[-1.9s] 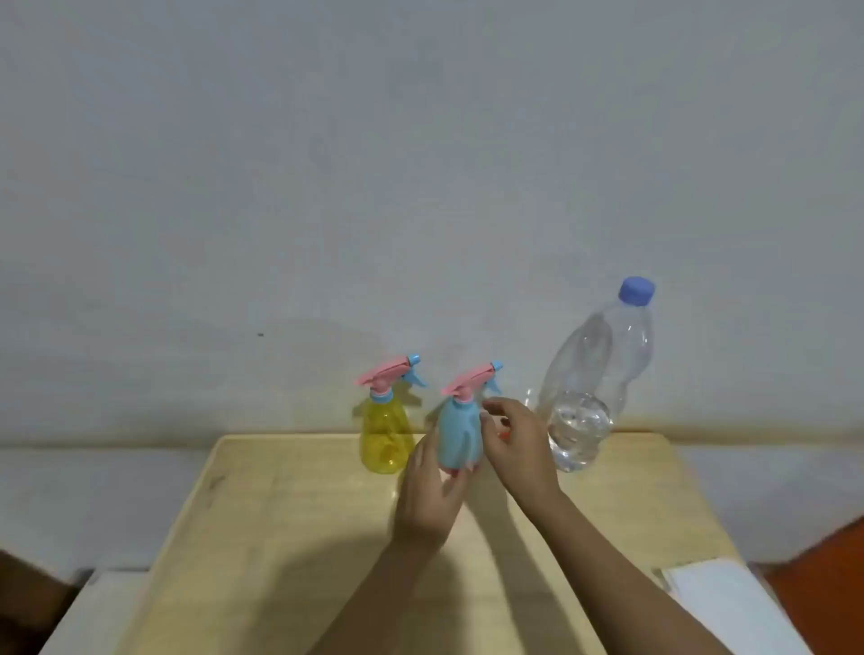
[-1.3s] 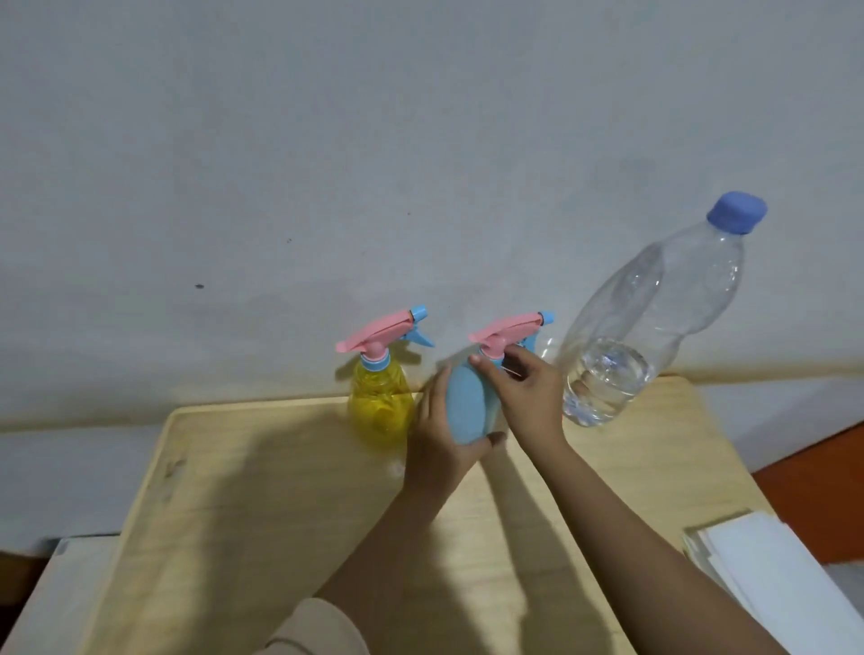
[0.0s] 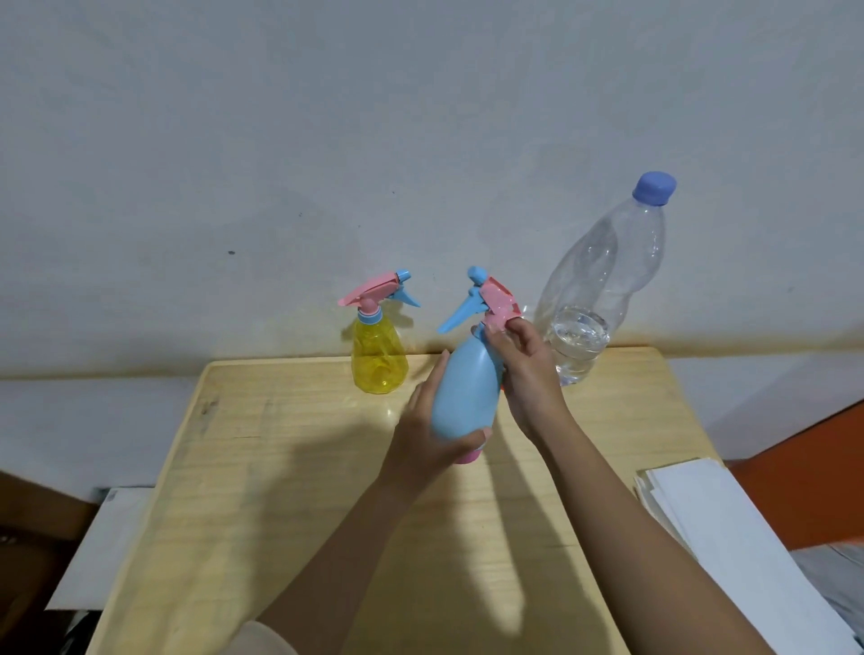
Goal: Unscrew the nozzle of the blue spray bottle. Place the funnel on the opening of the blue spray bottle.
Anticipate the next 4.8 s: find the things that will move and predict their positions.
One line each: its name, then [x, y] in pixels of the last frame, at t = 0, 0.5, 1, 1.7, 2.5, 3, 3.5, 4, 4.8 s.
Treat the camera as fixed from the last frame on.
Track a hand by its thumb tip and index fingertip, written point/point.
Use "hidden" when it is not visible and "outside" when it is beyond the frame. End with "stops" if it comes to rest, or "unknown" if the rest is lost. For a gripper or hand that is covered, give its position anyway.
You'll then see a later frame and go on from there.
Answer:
blue spray bottle body: [467, 393] [466, 396] [444, 374] [401, 404] [380, 425] stops
pink and blue spray nozzle with tube: [493, 298] [511, 299] [469, 263] [519, 278] [443, 416] stops
red funnel: [497, 371] [497, 371] [497, 371] [497, 371] [497, 371] [486, 364] [484, 372] [464, 366] [357, 363]
left hand: [493, 430]/[447, 354] [495, 430]/[448, 353] [471, 406]/[435, 328] [431, 439]/[382, 371] [407, 449]/[358, 395] [403, 445]/[360, 391] [402, 445]/[357, 390] [401, 440]/[358, 387] [396, 432]/[359, 391]
right hand: [482, 323]/[483, 323] [480, 331]/[483, 323] [441, 292]/[444, 293] [496, 305]/[494, 312] [441, 411]/[460, 406] [479, 384]/[516, 352] [470, 389]/[506, 358] [447, 392]/[484, 350] [334, 381]/[351, 330]

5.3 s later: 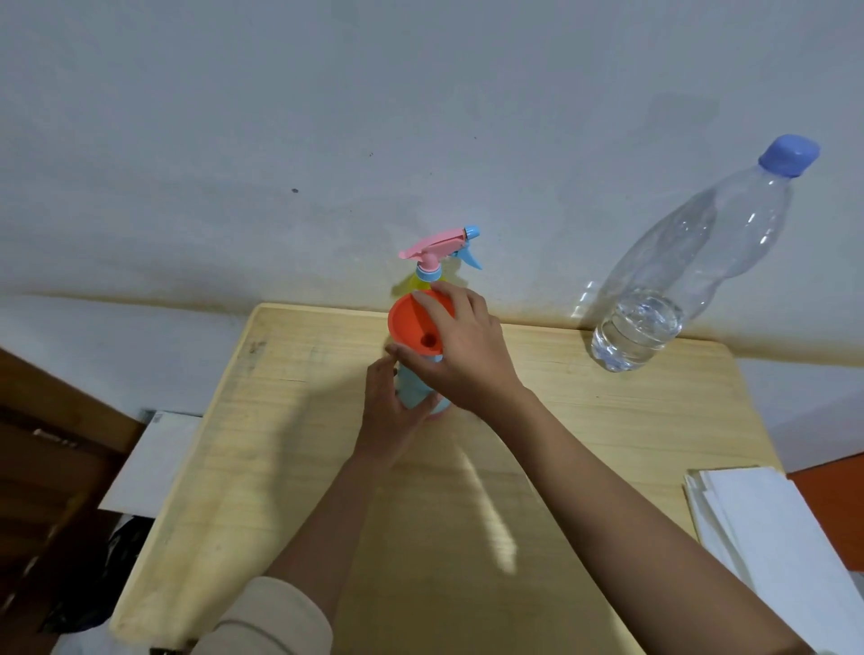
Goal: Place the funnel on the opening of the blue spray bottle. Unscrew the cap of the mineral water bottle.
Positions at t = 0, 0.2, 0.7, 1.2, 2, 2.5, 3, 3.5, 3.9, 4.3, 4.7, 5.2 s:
clear plastic water bottle: [699, 262] [699, 262] [699, 262] [710, 260] [730, 435] [724, 464] [723, 464] [743, 473] [743, 469] [750, 474] [760, 474] [741, 447]
blue bottle cap: [790, 155] [790, 155] [790, 155] [797, 153] outside outside outside outside outside outside outside [513, 495]
left hand: [444, 392]/[402, 352] [448, 393]/[405, 357] [588, 375]/[559, 331] [754, 238]/[714, 177] [800, 437]/[755, 345] outside outside outside/[846, 332] outside outside/[848, 327] [829, 325]/[789, 286] [518, 494]/[498, 463]
right hand: [390, 339]/[415, 284] [403, 344]/[428, 284] [627, 371]/[659, 333] [653, 289]/[701, 273] [654, 470]/[710, 421] [699, 450]/[776, 338] [688, 438]/[778, 347] [716, 459]/[790, 345] [708, 448]/[796, 346] [714, 456]/[795, 348] [703, 454]/[838, 362] [692, 472]/[812, 373]

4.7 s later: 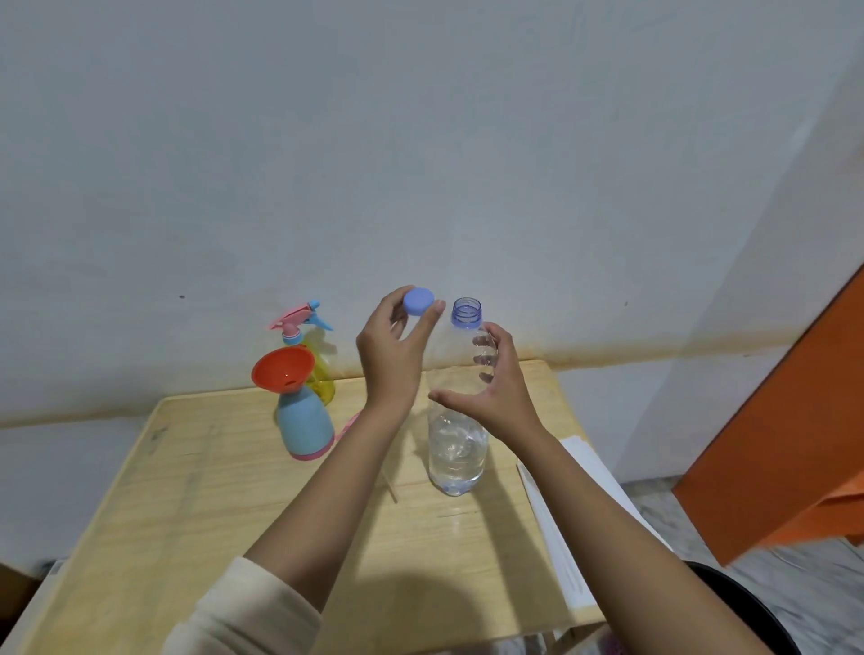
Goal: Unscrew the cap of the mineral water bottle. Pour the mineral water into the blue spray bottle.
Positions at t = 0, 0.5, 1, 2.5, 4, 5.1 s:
clear plastic water bottle: [459, 398] [461, 391] [465, 390] [412, 404] [432, 397] [425, 406]
blue bottle cap: [419, 301] [364, 489] hidden [371, 508] stops
left hand: [442, 302]/[422, 287] [379, 495]/[363, 476] [383, 463]/[367, 451] [339, 379]/[313, 372] [341, 381]/[325, 376] [400, 362]/[349, 324]
right hand: [429, 395]/[477, 325] [431, 411]/[489, 339] [430, 446]/[478, 379] [405, 432]/[380, 345] [413, 427]/[380, 341] [409, 453]/[432, 349]

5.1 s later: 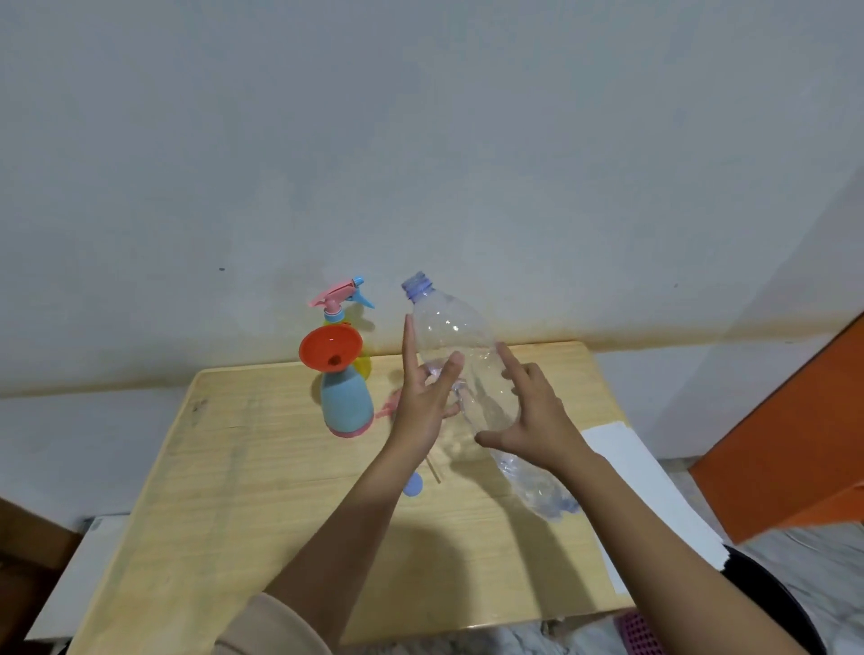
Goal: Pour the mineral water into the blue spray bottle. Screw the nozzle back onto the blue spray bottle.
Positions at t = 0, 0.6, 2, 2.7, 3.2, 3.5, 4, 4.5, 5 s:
blue spray bottle body: [347, 401] [347, 401] [347, 401] [342, 397] [334, 408] [333, 410] stops
pink and blue spray nozzle with tube: [391, 404] [391, 404] [391, 404] [391, 404] [391, 404] [391, 404] [398, 400] [399, 375] [386, 277]
red funnel: [331, 348] [331, 348] [331, 348] [371, 318] [446, 416] stops
clear plastic water bottle: [483, 392] [558, 372] stops
left hand: [467, 348]/[413, 307] [580, 368]/[557, 307] [342, 396]/[318, 384] [348, 390]/[331, 370] [338, 403]/[323, 378] [338, 407]/[321, 378] [340, 410]/[319, 378] [337, 413]/[320, 381] [334, 414]/[323, 385]
right hand: [471, 439]/[496, 334] [516, 412]/[566, 352] [335, 389]/[365, 336] [344, 342]/[383, 301] [425, 432]/[464, 397] [425, 433]/[473, 393] [396, 407]/[403, 397] [382, 384]/[391, 384] [350, 300]/[364, 292]

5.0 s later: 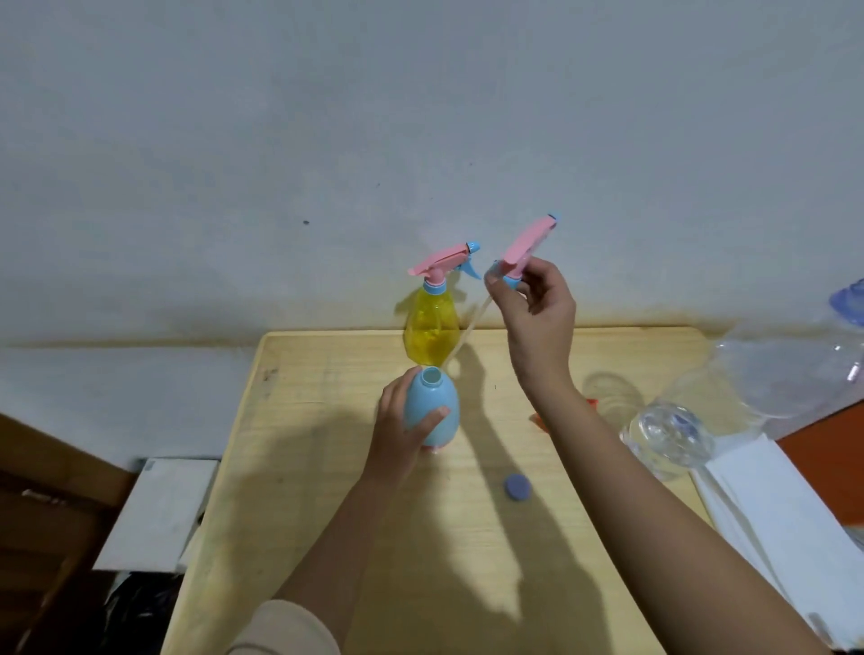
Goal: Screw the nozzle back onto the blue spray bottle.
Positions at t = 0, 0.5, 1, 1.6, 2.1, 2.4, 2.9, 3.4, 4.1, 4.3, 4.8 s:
blue spray bottle body: [432, 406] [429, 407] [429, 407] [433, 405] [437, 407] [443, 418] [437, 432] [461, 427] [456, 414] [454, 418] [445, 416]
pink and blue spray nozzle with tube: [525, 249] [476, 263] [442, 346] [451, 318] [466, 300] [495, 302] [480, 284] [524, 299] [516, 266] [509, 263] [521, 280]
left hand: [444, 410]/[420, 369] [444, 408]/[418, 367] [460, 437]/[408, 378] [456, 435]/[421, 361] [460, 452]/[425, 350] [473, 465]/[434, 346] [463, 479]/[423, 357] [484, 471]/[440, 355] [478, 472]/[430, 341] [477, 478]/[434, 344] [478, 462]/[427, 345]
right hand: [491, 279]/[505, 269] [449, 294]/[464, 279] [428, 379]/[426, 358] [442, 355]/[435, 332] [443, 339]/[452, 325] [456, 327]/[469, 318] [475, 325]/[457, 316] [477, 319]/[485, 322] [486, 311]/[473, 277] [483, 315]/[479, 277] [467, 311]/[457, 311]

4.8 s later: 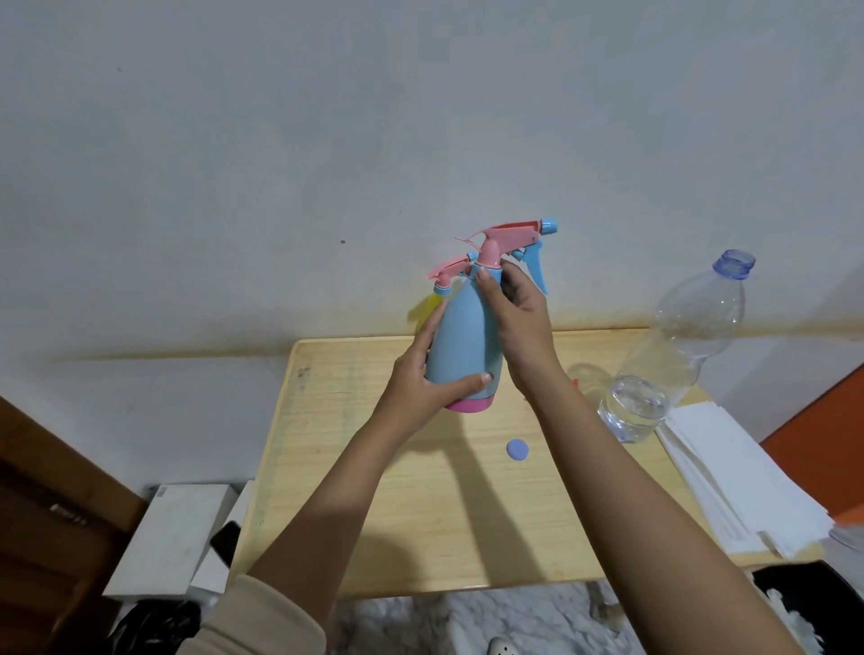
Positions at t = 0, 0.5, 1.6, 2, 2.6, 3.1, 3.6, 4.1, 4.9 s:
blue spray bottle body: [464, 344] [474, 333] [481, 435] [525, 552] outside outside outside outside [418, 497]
pink and blue spray nozzle with tube: [510, 242] [514, 225] [516, 337] [528, 420] [445, 525] [417, 544] [407, 529] [404, 531] [422, 389]
left hand: [489, 375]/[451, 297] [492, 388]/[461, 296] [512, 476]/[453, 395] [474, 552]/[455, 523] [394, 624]/[373, 620] [360, 640]/[345, 646] [353, 634]/[331, 652] [347, 644]/[330, 648] [417, 544]/[409, 472]
right hand: [478, 267]/[470, 273] [495, 251]/[478, 250] [469, 337]/[501, 339] [501, 419]/[513, 443] [437, 544]/[445, 553] [407, 567]/[423, 564] [395, 556]/[382, 559] [399, 553]/[399, 562] [403, 407]/[413, 392]

